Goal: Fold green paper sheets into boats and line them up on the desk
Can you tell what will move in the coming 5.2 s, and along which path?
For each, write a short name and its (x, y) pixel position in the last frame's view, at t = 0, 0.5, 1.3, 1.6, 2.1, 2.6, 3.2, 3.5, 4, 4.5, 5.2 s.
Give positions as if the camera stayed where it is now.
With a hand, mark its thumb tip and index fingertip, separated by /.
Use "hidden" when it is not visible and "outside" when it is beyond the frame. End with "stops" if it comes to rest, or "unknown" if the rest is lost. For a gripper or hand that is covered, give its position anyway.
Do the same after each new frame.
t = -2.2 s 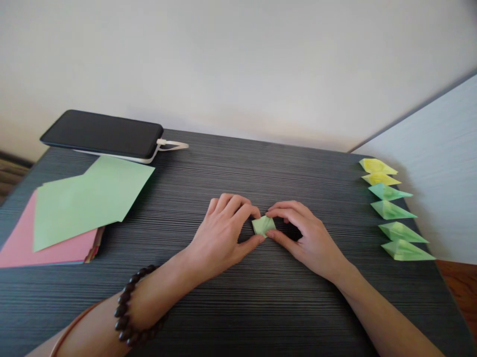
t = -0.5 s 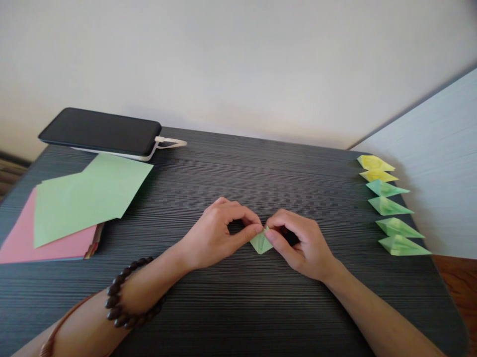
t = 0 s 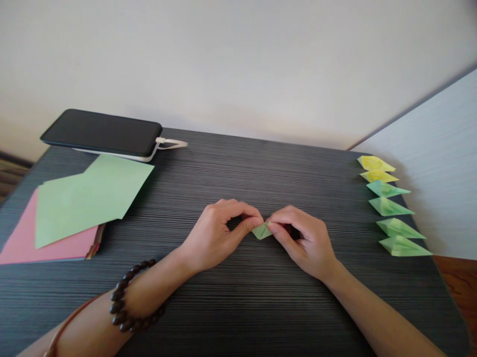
green folded paper boat: (262, 231) (265, 207) (267, 219) (260, 220) (259, 220) (263, 217) (259, 218) (258, 218) (259, 217) (260, 217) (260, 221)
left hand: (262, 220)/(262, 225) (247, 199)/(245, 201) (257, 213)/(251, 191) (266, 242)/(264, 206) (259, 225)/(264, 210) (250, 209)/(253, 208) (243, 212)/(248, 211) (242, 212)/(252, 217) (243, 223)/(258, 223) (236, 237)/(261, 226) (242, 234)/(258, 227)
right hand: (271, 228)/(268, 230) (286, 216)/(288, 213) (282, 215)/(285, 214) (282, 222)/(284, 222) (277, 227)/(286, 223) (282, 218)/(280, 215) (277, 217)/(269, 216) (278, 222)/(263, 224) (282, 233)/(263, 224) (285, 242)/(266, 224) (270, 225)/(269, 225)

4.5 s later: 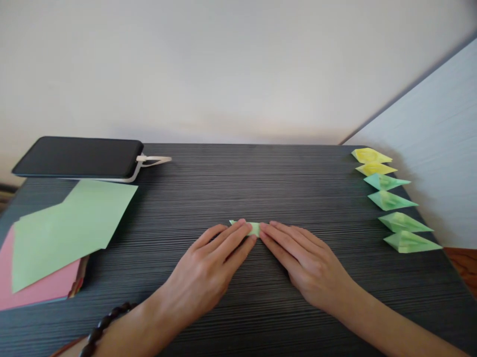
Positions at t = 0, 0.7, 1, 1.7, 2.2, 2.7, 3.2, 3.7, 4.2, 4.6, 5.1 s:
green folded paper boat: (254, 228) (254, 233) (248, 229) (248, 231) (245, 244) (248, 240) (247, 241) (250, 241) (248, 241) (245, 249) (249, 253)
left hand: (230, 254)/(256, 237) (236, 249)/(253, 239) (234, 249)/(247, 239) (234, 239)/(238, 223) (239, 248)/(243, 235) (239, 245)/(241, 252) (239, 251)/(240, 249) (240, 246)/(231, 270) (238, 245)/(235, 268) (243, 257)/(239, 260) (237, 257)/(242, 281)
right hand: (283, 254)/(261, 235) (266, 236)/(264, 235) (255, 227)/(254, 222) (259, 234)/(257, 223) (253, 246)/(251, 243) (257, 247)/(257, 242) (258, 248)/(266, 256) (264, 244)/(273, 266) (261, 245)/(270, 262) (252, 262)/(260, 262) (263, 260)/(274, 275)

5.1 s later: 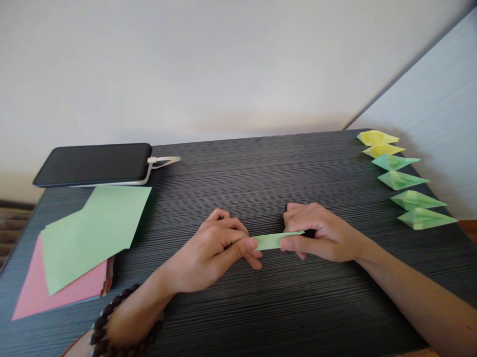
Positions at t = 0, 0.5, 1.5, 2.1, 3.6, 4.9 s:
green folded paper boat: (268, 241) (268, 238) (263, 231) stops
left hand: (257, 245)/(264, 268) (248, 233)/(255, 261) (246, 239)/(257, 238) (250, 241)/(260, 240) (254, 234)/(258, 231) (253, 229)/(256, 231)
right hand: (283, 246)/(295, 260) (286, 240)/(298, 253) (284, 233)/(274, 235) (280, 232)/(270, 228) stops

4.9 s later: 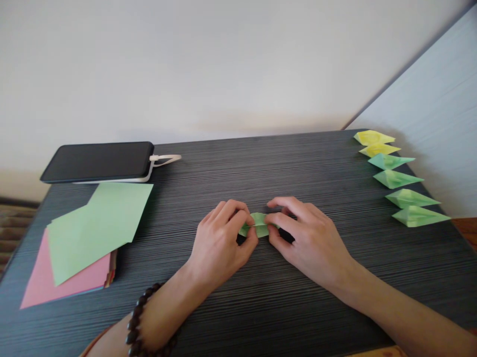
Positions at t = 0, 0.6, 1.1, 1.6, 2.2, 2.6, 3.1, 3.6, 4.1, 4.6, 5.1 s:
green folded paper boat: (259, 224) (260, 224) (259, 224) (260, 221) (260, 220) (262, 220) (261, 221) (260, 222) (258, 219) (262, 221) (345, 252)
left hand: (251, 225)/(253, 227) (252, 225)/(256, 226) (254, 228)/(257, 222) (243, 228)/(245, 223) (244, 228)/(247, 227) (245, 229)/(249, 230) (246, 232)/(248, 230) (247, 232)/(250, 232) (237, 224)/(242, 224) (245, 227)/(245, 220) (248, 230)/(247, 228)
right hand: (275, 225)/(268, 225) (271, 225)/(266, 226) (271, 224)/(264, 224) (282, 228)/(274, 223) (289, 222)/(275, 222) (286, 221)/(280, 219) (286, 220)/(280, 219) (284, 223)/(275, 223) (282, 221)/(274, 221) (281, 216)/(280, 211) (383, 260)/(371, 245)

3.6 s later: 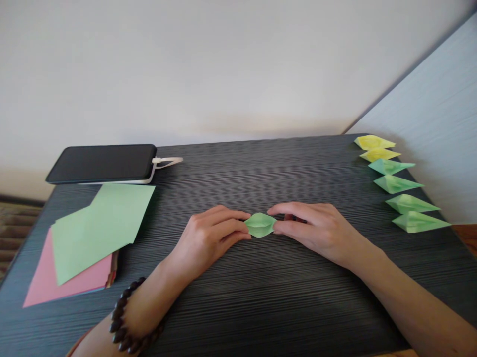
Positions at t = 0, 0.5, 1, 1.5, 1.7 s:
green folded paper boat: (260, 225) (258, 222) (262, 224) (344, 257) (407, 252)
left hand: (247, 235)/(250, 235) (237, 227)/(242, 227) (245, 230)/(245, 223) (248, 233)/(247, 231) (251, 236)/(249, 234)
right hand: (284, 227)/(275, 227) (282, 225)/(274, 225) (281, 220)/(279, 214) (382, 266)/(371, 250) (441, 267)/(429, 248)

